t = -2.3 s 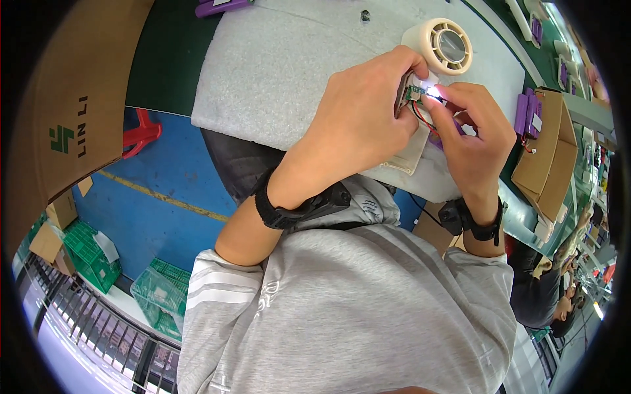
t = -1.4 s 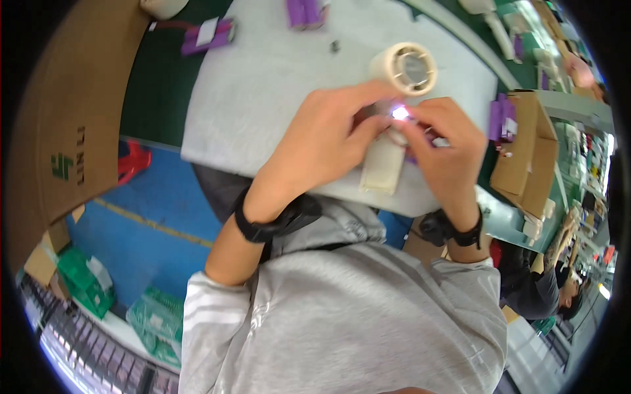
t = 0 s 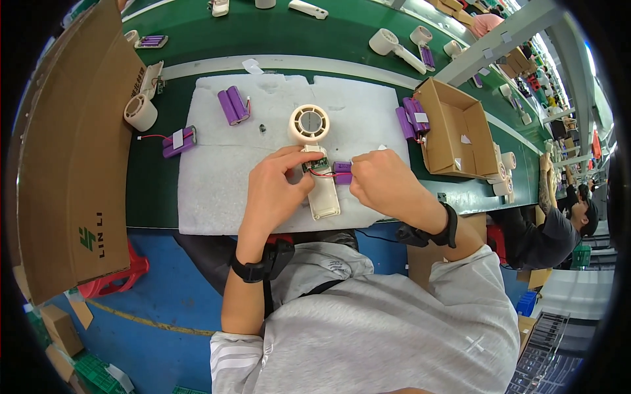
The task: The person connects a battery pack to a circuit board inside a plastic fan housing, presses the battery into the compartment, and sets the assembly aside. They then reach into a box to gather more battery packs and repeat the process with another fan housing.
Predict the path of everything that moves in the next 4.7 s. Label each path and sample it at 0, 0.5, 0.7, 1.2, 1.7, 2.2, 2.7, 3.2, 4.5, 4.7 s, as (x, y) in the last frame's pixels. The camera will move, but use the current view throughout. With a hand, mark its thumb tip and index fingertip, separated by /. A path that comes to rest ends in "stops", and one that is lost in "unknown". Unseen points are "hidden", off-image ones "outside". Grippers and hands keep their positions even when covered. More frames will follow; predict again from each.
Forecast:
cream handheld fan housing: (314, 153) (315, 152) (315, 153) (320, 151) (327, 147) (326, 144) (329, 143) (333, 141) (338, 148) (338, 147)
purple battery pack: (346, 172) (350, 173) (350, 174) (353, 173) (359, 173) (363, 197) (355, 197) (336, 196) (346, 196) (345, 195)
white adhesive backing paper: hidden (354, 169) (355, 168) (454, 117) hidden hidden hidden hidden hidden hidden
left hand: (307, 177)/(317, 155) (308, 177)/(318, 156) (308, 177)/(318, 157) (309, 179)/(317, 157) (311, 175)/(320, 157) (315, 176)/(321, 157) (316, 171)/(322, 155) (315, 169)/(323, 158) (325, 187)/(323, 157) (322, 190)/(325, 156)
right hand: (356, 178)/(365, 178) (359, 176)/(363, 172) (358, 179)/(360, 170) (458, 118)/(460, 115) (358, 183)/(343, 157) (378, 220)/(334, 168) (364, 225)/(334, 169) (336, 219)/(323, 179) (338, 216)/(338, 193) (337, 218)/(336, 197)

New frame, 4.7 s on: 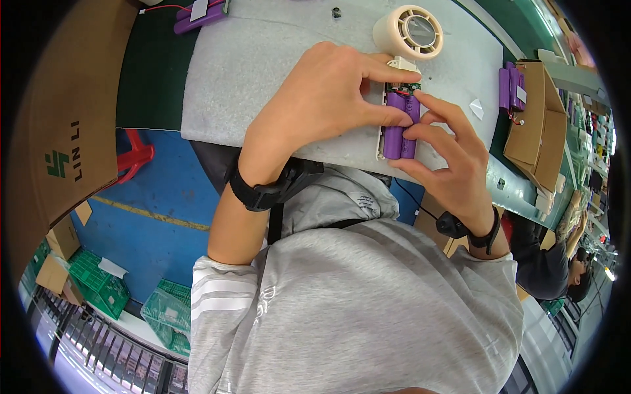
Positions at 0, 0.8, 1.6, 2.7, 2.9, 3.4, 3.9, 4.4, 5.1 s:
purple battery pack: (400, 126) (390, 127) outside stops
cream handheld fan housing: hidden hidden hidden (514, 34) (512, 79) (488, 66) stops
cream handheld fan housing: (552, 47) (552, 47) (552, 47) (552, 47) (552, 47) (561, 104) (558, 102) (598, 148) (388, 50)
left hand: (393, 120)/(413, 79) (392, 117)/(405, 81) (379, 89)/(384, 48) (347, 67)/(352, 58) (338, 64)/(342, 56) (293, 57)/(298, 52) (281, 51)/(289, 47) (321, 57)/(325, 53) outside
right hand: (398, 160)/(410, 136) (402, 136)/(414, 99) (434, 4)/outside (477, 49)/(491, 62) (489, 104)/(497, 111) (560, 125)/(566, 106) (558, 109)/(563, 107) (592, 161)/(598, 156) (382, 103)/(383, 62)

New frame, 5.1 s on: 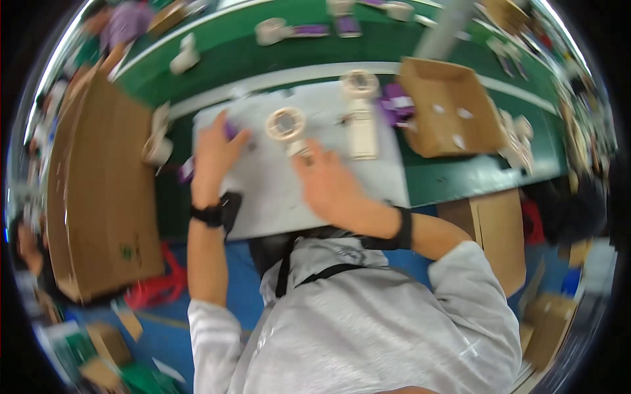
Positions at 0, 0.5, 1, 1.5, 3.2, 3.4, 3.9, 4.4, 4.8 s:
purple battery pack: (230, 131) (303, 171) (363, 174) (342, 162) hidden hidden (339, 148) (329, 162) (331, 165)
left hand: (245, 135)/(229, 114) (304, 184)/(269, 134) (363, 198)/(351, 188) (303, 174)/(296, 157) (318, 160)/(310, 150) (311, 163)/(304, 154) (305, 167)/(295, 150) (301, 176)/(298, 148) (302, 185)/(304, 156)
right hand: (313, 183)/(299, 157) (313, 181)/(294, 171) (370, 137)/(353, 146) (324, 169)/(322, 160) (326, 151)/(325, 141) (321, 154)/(319, 147) (317, 160)/(310, 151) (314, 165)/(308, 157) (314, 170)/(310, 163)

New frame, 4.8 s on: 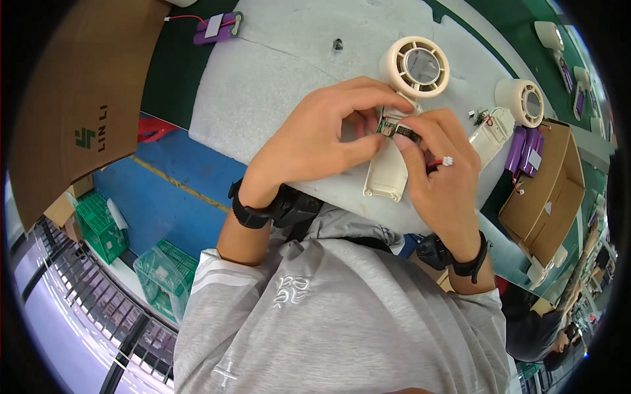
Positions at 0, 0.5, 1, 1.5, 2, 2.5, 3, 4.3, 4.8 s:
purple battery pack: (430, 158) (446, 159) (443, 157) (444, 157) (450, 152) (439, 169) (427, 183) (421, 184) (413, 183)
left hand: (373, 144)/(404, 112) (385, 144)/(404, 116) (383, 138)/(402, 111) (384, 136)/(403, 110) (388, 130)/(412, 120) (386, 138)/(414, 125) (383, 141)/(413, 124) (381, 144)/(414, 127) (378, 139)/(414, 124)
right hand: (403, 138)/(405, 125) (414, 141)/(422, 125) (410, 138)/(419, 123) (412, 138)/(421, 122) (418, 136)/(431, 122) (441, 149)/(446, 145) (412, 147)/(415, 157) (402, 154)/(406, 151) (396, 154)/(399, 148)

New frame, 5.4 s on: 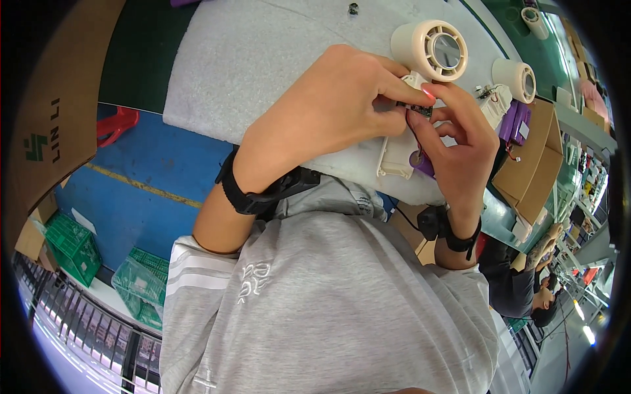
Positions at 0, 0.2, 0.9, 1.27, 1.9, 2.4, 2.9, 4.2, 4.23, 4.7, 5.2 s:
cream handheld fan housing: (417, 89) (417, 85) (506, 123) (495, 127) (473, 120) (478, 125) (469, 112) (435, 89) (434, 89) stops
purple battery pack: (424, 163) (425, 158) (419, 150) (417, 144) (409, 138) (403, 136) (436, 153) (424, 174) (422, 173) (408, 150) (409, 146)
white adhesive backing paper: hidden hidden (429, 156) (431, 146) (424, 145) (416, 141) hidden hidden hidden hidden hidden
left hand: (392, 109)/(427, 97) (390, 107)/(421, 96) (380, 113)/(406, 94) (377, 104)/(404, 88) (357, 97)/(382, 76) (362, 98)/(385, 79) (381, 104)/(407, 84) (400, 113)/(423, 94) (399, 113)/(423, 93) (395, 109)/(425, 95) (405, 120)/(426, 97)
right hand: (413, 114)/(426, 85) (411, 114)/(422, 86) (420, 162)/(433, 150) (423, 165)/(430, 156) (418, 164)/(424, 158) (428, 167)/(429, 160) (448, 175)/(469, 148) (414, 203)/(428, 129) (412, 201)/(426, 129) (396, 177)/(413, 130) (393, 173)/(408, 152)

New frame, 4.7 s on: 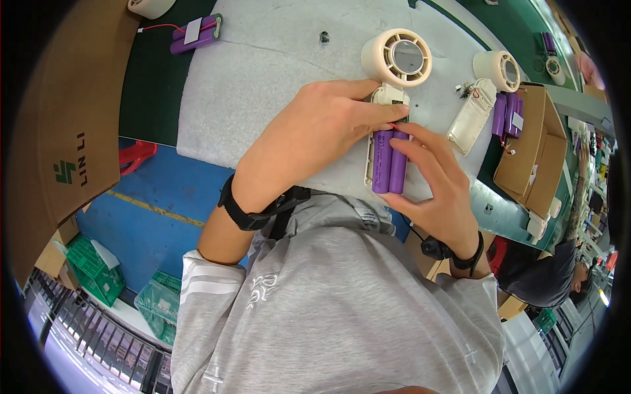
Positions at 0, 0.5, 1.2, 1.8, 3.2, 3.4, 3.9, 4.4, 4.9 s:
cream handheld fan housing: (391, 98) (389, 97) (408, 87) hidden hidden hidden hidden hidden hidden
purple battery pack: (389, 162) (390, 157) (388, 153) outside outside outside outside hidden hidden
purple battery pack: (195, 33) (195, 33) (195, 33) (195, 33) (405, 167) (418, 179) (438, 139) (425, 141) (416, 140)
cream handheld fan housing: (152, 6) (152, 6) (152, 6) (152, 6) outside outside (408, 96) (402, 100) (398, 103)
left hand: (377, 125)/(403, 107) (386, 134)/(404, 109) (379, 156)/(401, 111) (356, 105)/(359, 55) (188, 4)/outside (191, 14)/outside (361, 83)/(398, 62) (358, 131)/(382, 118) (356, 128)/(379, 113)
right hand: (389, 189)/(395, 142) (387, 186)/(396, 164) (378, 188)/(388, 133) (432, 70)/(458, 30) (392, 164)/(394, 148) (402, 171)/(400, 154) (408, 144)/(421, 103) (406, 130)/(413, 107) (391, 133)/(395, 121)

